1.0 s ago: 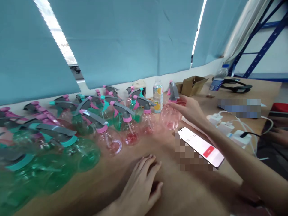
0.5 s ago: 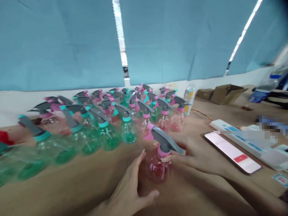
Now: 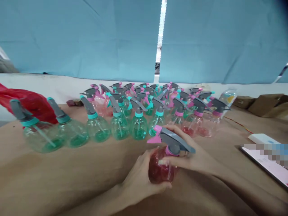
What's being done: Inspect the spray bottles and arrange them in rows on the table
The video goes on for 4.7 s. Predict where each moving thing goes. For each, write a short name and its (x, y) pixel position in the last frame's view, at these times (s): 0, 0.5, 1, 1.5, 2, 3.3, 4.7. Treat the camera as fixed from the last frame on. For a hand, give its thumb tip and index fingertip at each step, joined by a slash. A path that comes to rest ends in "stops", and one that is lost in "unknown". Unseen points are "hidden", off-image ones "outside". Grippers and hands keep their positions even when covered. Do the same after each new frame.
pink spray bottle with gray trigger head: (165, 158) (167, 154) (168, 152) (168, 152) (169, 152) (170, 152) hidden
left hand: (171, 187)/(162, 148) (159, 186)/(153, 152) (150, 179)/(151, 156) (151, 178)/(152, 159) stops
right hand: (162, 160)/(159, 134) (164, 144)/(160, 138) (164, 144)/(158, 139) unknown

